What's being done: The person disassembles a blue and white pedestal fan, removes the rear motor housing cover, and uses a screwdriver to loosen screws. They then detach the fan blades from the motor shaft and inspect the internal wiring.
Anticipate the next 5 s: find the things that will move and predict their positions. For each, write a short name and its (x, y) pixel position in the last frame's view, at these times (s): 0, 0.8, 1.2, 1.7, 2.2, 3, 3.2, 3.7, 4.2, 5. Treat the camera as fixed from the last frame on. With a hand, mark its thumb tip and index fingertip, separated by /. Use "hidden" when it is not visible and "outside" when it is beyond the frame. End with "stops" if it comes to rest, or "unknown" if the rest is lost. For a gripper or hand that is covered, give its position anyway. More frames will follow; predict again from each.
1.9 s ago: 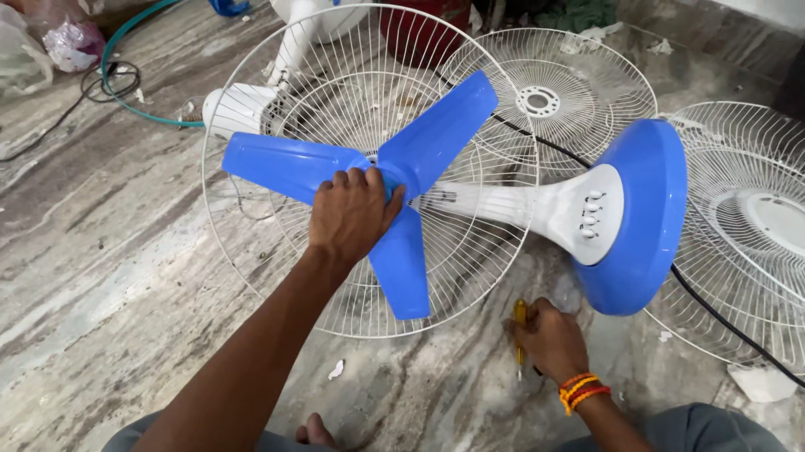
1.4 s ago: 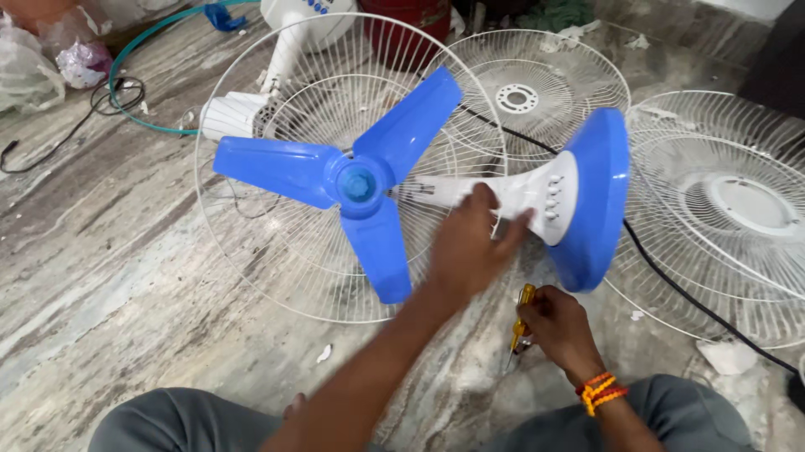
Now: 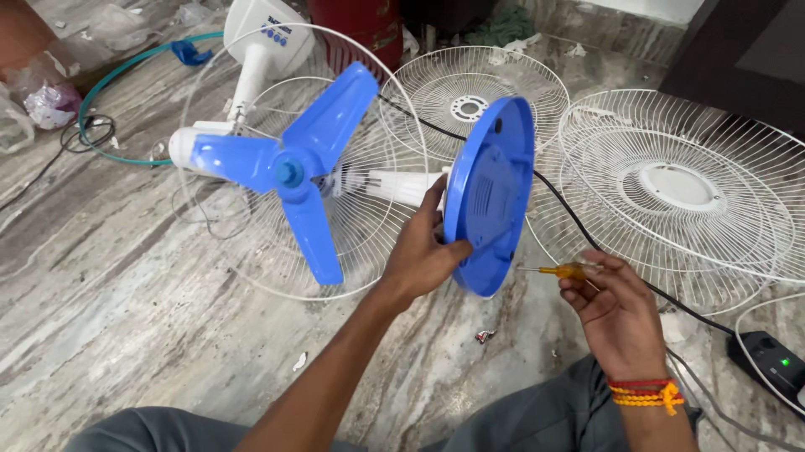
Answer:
blue and white fan: (390, 186) (359, 186) (348, 186) (347, 188) stops
yellow screwdriver: (556, 270) (486, 259) (496, 224) (486, 208) (486, 207) stops
left hand: (465, 248)/(441, 173) (386, 259)/(384, 196) (362, 205)/(372, 203) (359, 207)/(371, 209) (358, 206)/(370, 209) (360, 210)/(376, 217) (356, 211)/(376, 216) (361, 214)/(376, 220) (360, 213)/(368, 214) (362, 214)/(372, 214)
right hand: (598, 273)/(587, 255) (508, 285)/(500, 263) (515, 237)/(506, 221) (493, 213)/(488, 203) (491, 210)/(486, 200) (489, 199)/(490, 206) (484, 207)/(487, 202) (491, 201)/(484, 226) (483, 201)/(485, 207) (484, 191)/(499, 224)

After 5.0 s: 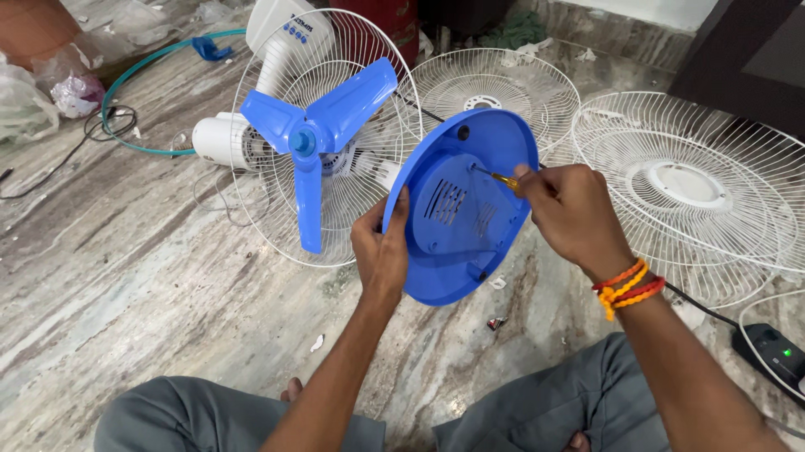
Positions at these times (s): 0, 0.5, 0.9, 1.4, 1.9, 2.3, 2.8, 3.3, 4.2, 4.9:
right hand: (517, 171)/(528, 204) (512, 183)/(519, 178) (508, 176)/(522, 184) (513, 182)/(520, 190) (508, 184)/(523, 187) (518, 183)/(518, 194) (512, 183)/(525, 190) (517, 189)/(524, 184) (517, 188)/(527, 182) (516, 182)/(525, 195)

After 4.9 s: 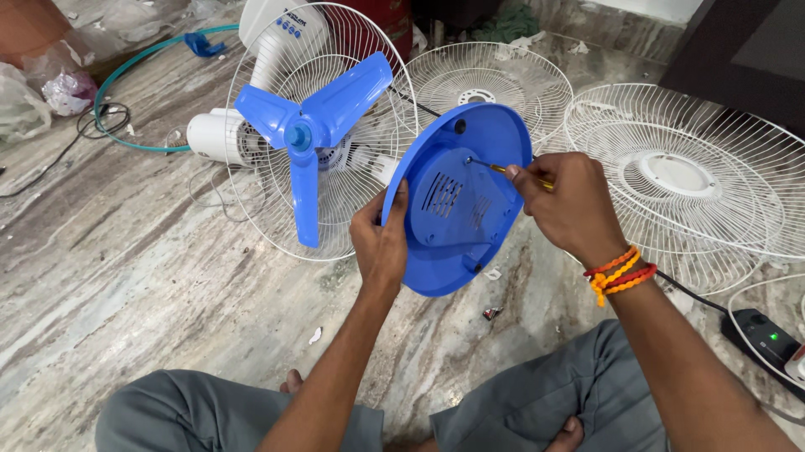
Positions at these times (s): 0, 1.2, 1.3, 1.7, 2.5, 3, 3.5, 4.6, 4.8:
blue and white fan: (386, 168) (385, 167) (385, 165) (386, 166) (387, 167) (387, 167) (383, 167) (360, 155) (360, 153)
yellow screwdriver: (513, 173) (509, 183) (509, 181) (510, 181) (518, 176) (512, 175) (515, 179) (454, 184) (455, 182)
small metal screw: (468, 159) (468, 159) (468, 158) (469, 159) (468, 159) (469, 159) (465, 158) (417, 159) (418, 157)
left hand: (403, 183)/(401, 186) (401, 183)/(402, 188) (402, 183)/(402, 189) (402, 184)/(402, 189) (402, 183)/(400, 187) (402, 183)/(400, 186) (394, 181)/(400, 194) (332, 135)/(342, 169) (333, 131)/(344, 166)
right hand: (511, 174)/(519, 186) (516, 177)/(522, 205) (516, 177)/(521, 206) (515, 176)/(519, 205) (511, 182)/(519, 186) (509, 173)/(513, 189) (500, 175)/(512, 179) (442, 189)/(447, 175) (446, 178)/(452, 168)

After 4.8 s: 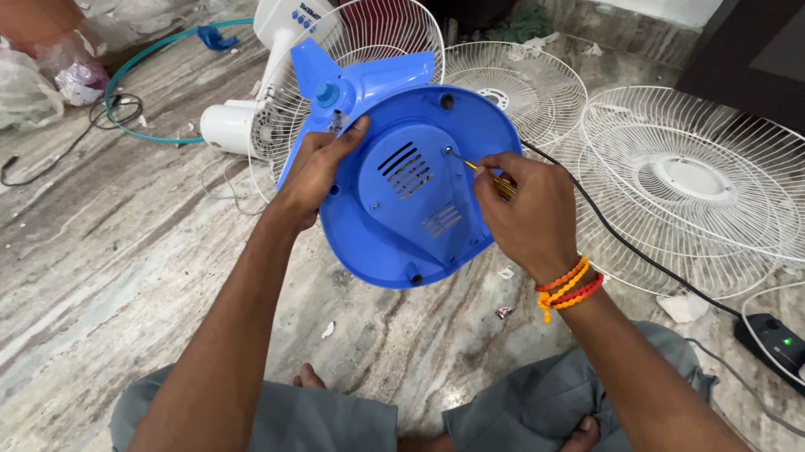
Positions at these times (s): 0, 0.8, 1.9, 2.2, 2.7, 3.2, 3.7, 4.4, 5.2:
yellow screwdriver: (485, 176) (485, 174) (477, 169) (478, 174) (478, 174) (479, 176) (476, 187) (465, 148) (473, 154)
right hand: (477, 171)/(482, 162) (478, 171)/(485, 161) (474, 168)/(486, 183) (471, 175)/(478, 163) (469, 175)/(481, 165) (473, 179)/(483, 168) (471, 195)/(482, 188) (441, 155)/(456, 151) (452, 158)/(461, 155)

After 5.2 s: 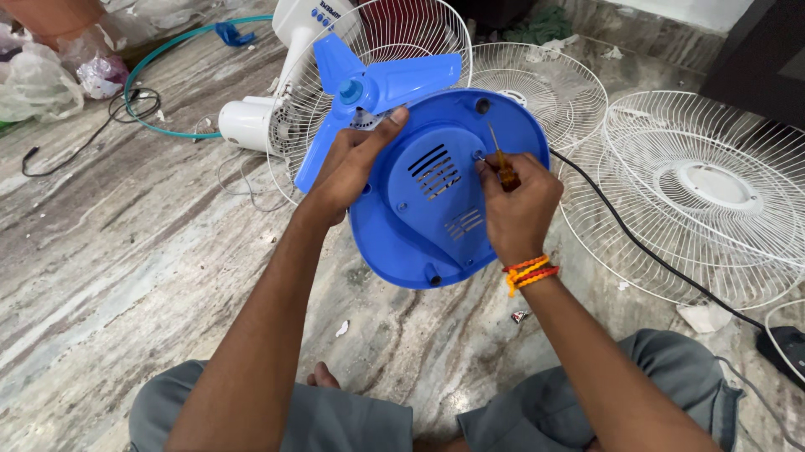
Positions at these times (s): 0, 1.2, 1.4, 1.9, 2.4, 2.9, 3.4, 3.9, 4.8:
blue and white fan: (415, 147) (418, 146) (416, 148) (421, 147) (423, 145) (429, 134) (436, 134) (431, 135) (425, 135)
yellow screwdriver: (502, 159) (552, 272) (557, 270) (532, 248) (536, 238) (530, 236) (542, 247) (482, 209) (434, 195)
left hand: (398, 116)/(403, 156) (395, 117)/(399, 159) (393, 119)/(401, 156) (398, 120)/(402, 159) (385, 137)/(395, 147) (398, 243)/(387, 216) (396, 237)/(403, 229) (390, 240)/(397, 229) (386, 240)/(395, 233)
right hand: (480, 163)/(490, 160) (544, 286)/(546, 279) (545, 278)/(549, 272) (510, 239)/(508, 248) (515, 228)/(514, 250) (510, 223)/(503, 236) (530, 261)/(528, 241) (481, 229)/(483, 210) (442, 204)/(435, 197)

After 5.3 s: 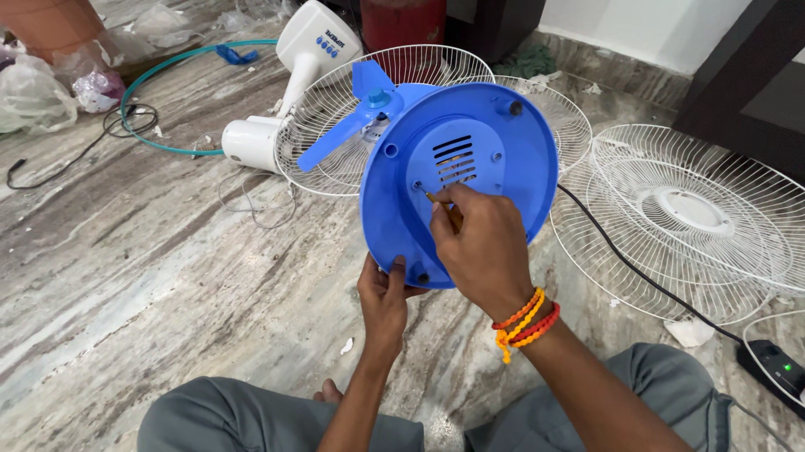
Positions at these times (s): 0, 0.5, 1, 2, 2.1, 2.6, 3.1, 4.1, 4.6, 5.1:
yellow screwdriver: (440, 205) (433, 201) (440, 205) (447, 210) (446, 209) (455, 216) (492, 256) (495, 287) stops
right hand: (436, 206)/(436, 199) (431, 213)/(431, 202) (437, 202)/(444, 212) (436, 209)/(444, 199) (437, 213)/(445, 195) (447, 219)/(456, 210) (482, 260)/(486, 243) (487, 289)/(492, 280) stops

